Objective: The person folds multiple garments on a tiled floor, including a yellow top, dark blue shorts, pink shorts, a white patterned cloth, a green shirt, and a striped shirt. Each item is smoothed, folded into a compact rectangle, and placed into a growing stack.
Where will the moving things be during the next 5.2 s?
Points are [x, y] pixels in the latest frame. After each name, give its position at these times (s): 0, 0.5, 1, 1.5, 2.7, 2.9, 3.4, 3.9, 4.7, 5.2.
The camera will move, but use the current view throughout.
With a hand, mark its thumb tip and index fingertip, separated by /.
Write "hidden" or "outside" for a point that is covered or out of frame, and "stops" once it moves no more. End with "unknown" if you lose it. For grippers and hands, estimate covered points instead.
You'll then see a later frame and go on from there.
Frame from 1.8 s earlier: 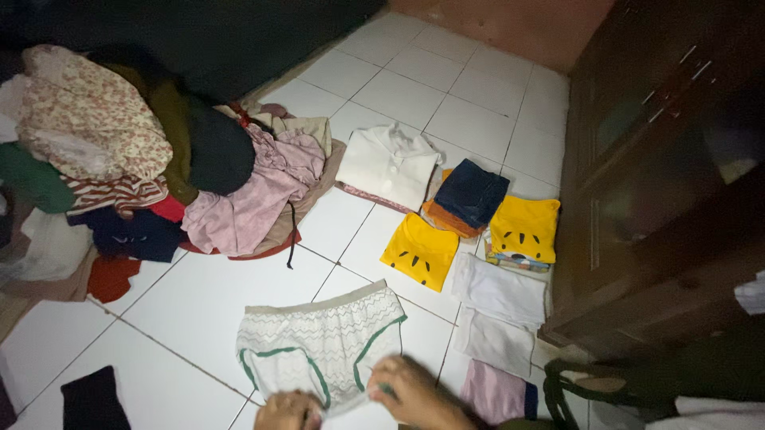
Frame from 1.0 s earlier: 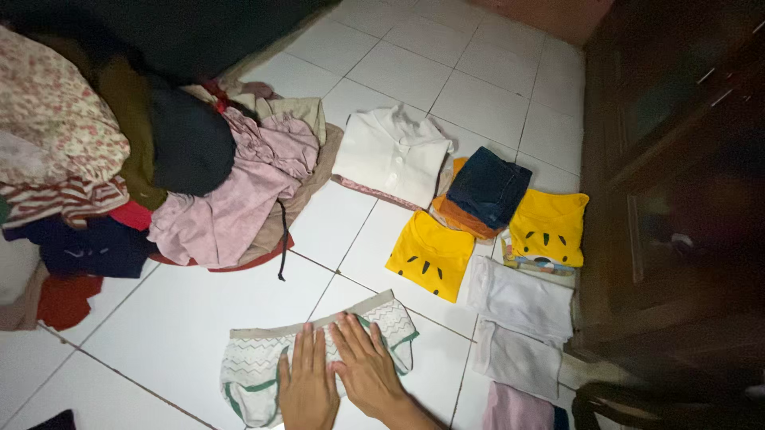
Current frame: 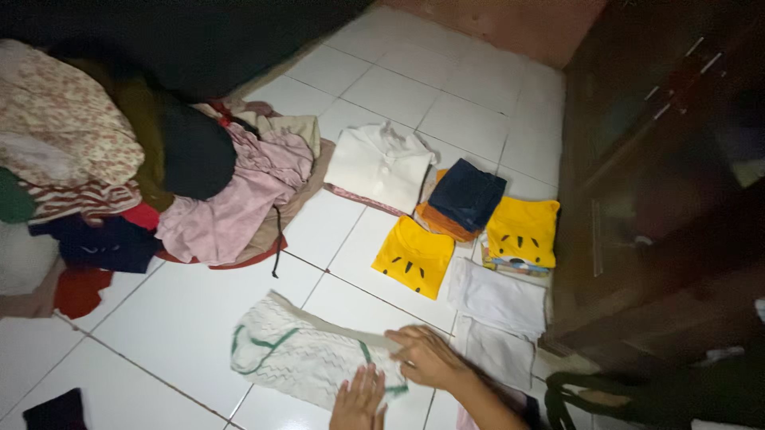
white zigzag-patterned underwear: [318, 358] [307, 354] [308, 357] [294, 348] [295, 357] [281, 347] [287, 355] [298, 367] [402, 388] [516, 400]
left hand: [384, 406]/[382, 371] [290, 362]/[302, 352] [282, 360]/[271, 340] [332, 413]/[303, 338] [278, 353]/[264, 362] [289, 362]/[249, 347] [281, 380]/[239, 394] [309, 381]/[308, 380] [380, 388]/[356, 365] [498, 377]/[467, 349]
right hand: [406, 366]/[396, 360] [335, 316]/[336, 319] [299, 313]/[304, 295] [341, 388]/[318, 343] [307, 310]/[323, 287] [293, 350]/[287, 313] [297, 365]/[307, 325] [319, 379]/[333, 357] [414, 365]/[406, 363] [543, 396]/[532, 387]

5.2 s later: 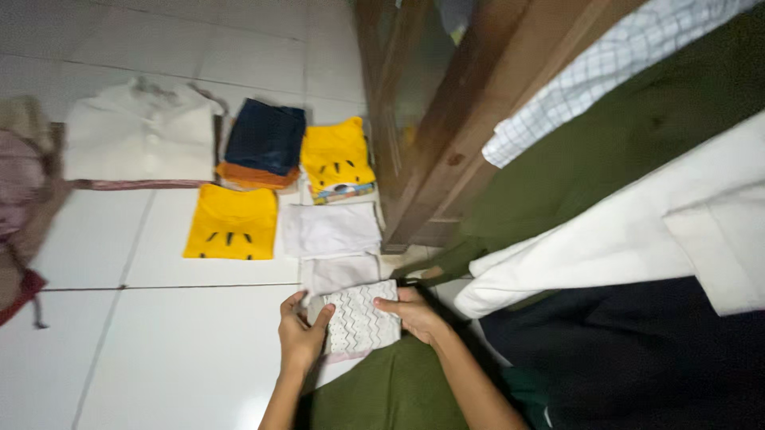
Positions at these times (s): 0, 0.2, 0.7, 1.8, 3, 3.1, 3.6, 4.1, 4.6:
white zigzag-patterned underwear: [356, 318] [361, 328] [359, 329] [324, 343] hidden hidden hidden hidden hidden
left hand: [331, 307]/[300, 296] [340, 324]/[310, 308] [334, 322]/[324, 301] [286, 347]/[261, 312] outside outside outside outside outside
right hand: [375, 302]/[368, 299] [382, 313]/[379, 304] [375, 321]/[378, 295] [296, 330]/[303, 293] outside outside outside outside outside

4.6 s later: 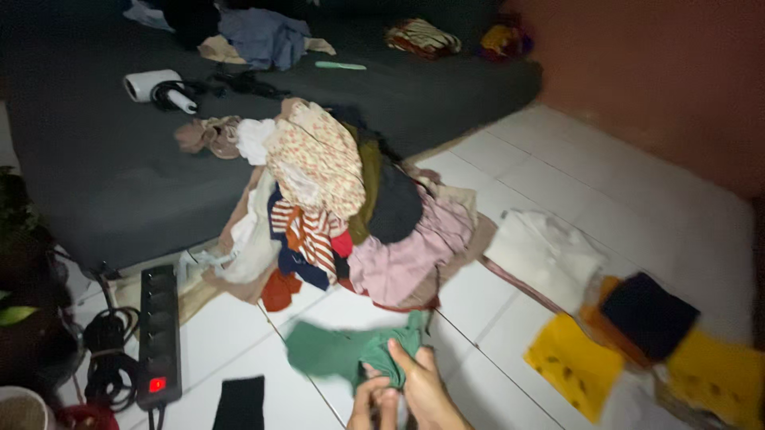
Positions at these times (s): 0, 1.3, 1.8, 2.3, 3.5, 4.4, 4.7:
green underwear: [356, 350] [445, 424] outside outside outside outside outside
left hand: [382, 377]/[373, 370] [385, 396]/[385, 385] outside/[364, 425] outside [349, 405]/[364, 405] outside outside
right hand: [394, 344]/[385, 350] outside outside outside outside outside outside

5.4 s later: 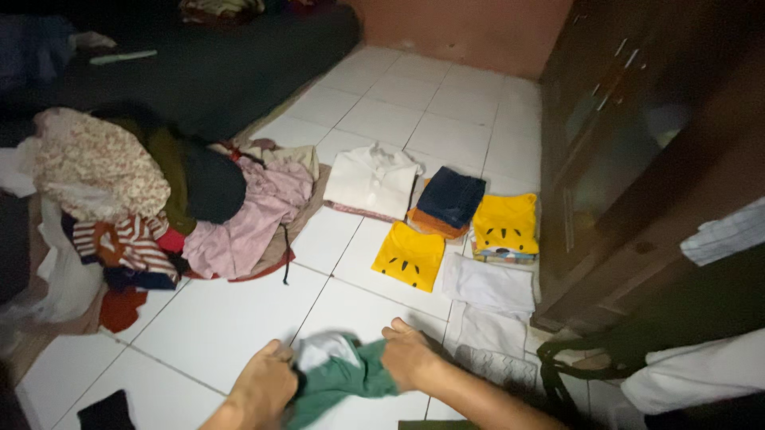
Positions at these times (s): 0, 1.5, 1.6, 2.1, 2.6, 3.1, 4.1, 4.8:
green underwear: [341, 375] [303, 327] [296, 320] [297, 301] [321, 339] [327, 354] [330, 361] [331, 361]
left hand: [278, 405]/[266, 398] [198, 335]/[204, 315] [189, 339]/[201, 308] [189, 301]/[193, 286] [246, 424]/[259, 404] outside/[261, 429] [302, 322]/[288, 317] [293, 312]/[290, 302]
right hand: [396, 378]/[402, 368] [412, 282]/[415, 280] [415, 283]/[424, 281] [400, 251]/[396, 246] [419, 343]/[413, 339] [416, 354]/[405, 350] [321, 304]/[334, 310] [321, 297]/[322, 291]

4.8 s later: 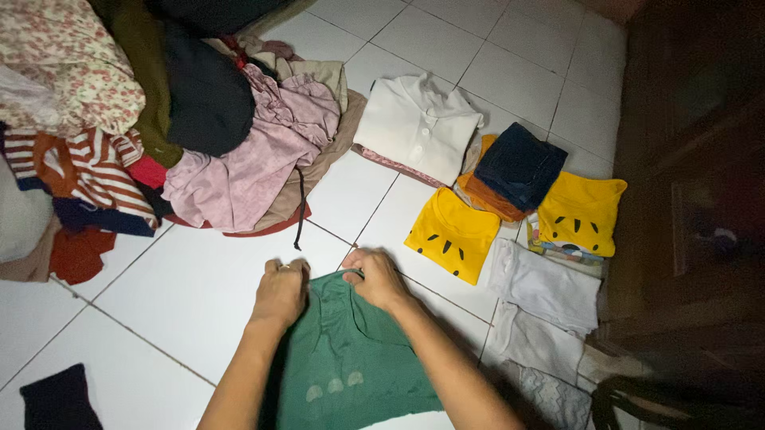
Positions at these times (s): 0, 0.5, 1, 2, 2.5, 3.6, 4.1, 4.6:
green underwear: [347, 356] [336, 377] [347, 377] [328, 384] [288, 399] [321, 396] [346, 392] [345, 370]
left hand: [306, 287]/[303, 273] [311, 402]/[309, 393] [336, 407]/[326, 385] [364, 341]/[379, 326] [236, 391]/[267, 386] outside/[327, 394] [339, 402]/[334, 395] [318, 386]/[322, 396]
right hand: [344, 276]/[346, 268] [367, 390]/[359, 390] [385, 400]/[369, 388] [410, 348]/[404, 330] [274, 399]/[272, 372] [369, 426]/[360, 409] [369, 407]/[365, 368] [370, 373]/[382, 377]

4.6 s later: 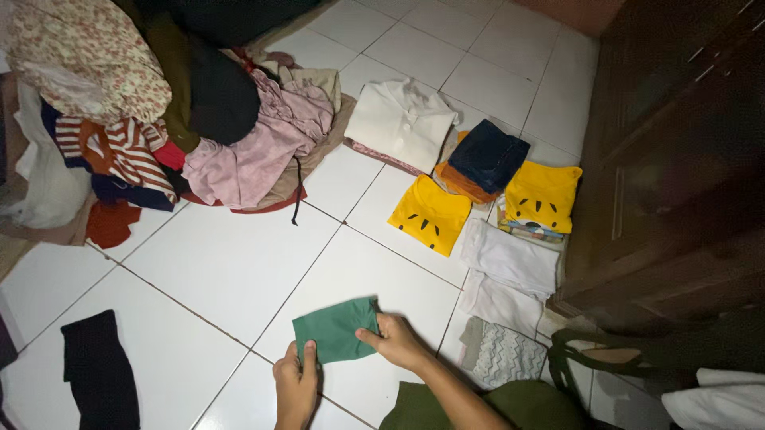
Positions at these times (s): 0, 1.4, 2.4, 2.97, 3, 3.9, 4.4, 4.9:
green underwear: [336, 331] [348, 335] [515, 340] [530, 361] [529, 362] [532, 359] [521, 353] [521, 353]
left hand: [312, 344]/[316, 355] [329, 354]/[318, 352] [468, 333]/[468, 324] [492, 338]/[478, 357] [491, 338]/[477, 357] [504, 362]/[504, 331] [405, 329]/[405, 306] [209, 333]/[200, 318]
right hand: [358, 333]/[369, 337] [388, 339]/[396, 338] [525, 334]/[518, 324] [545, 373]/[543, 354] [543, 375]/[541, 355] [529, 389]/[529, 348] [518, 334]/[515, 316] [313, 329]/[311, 309]

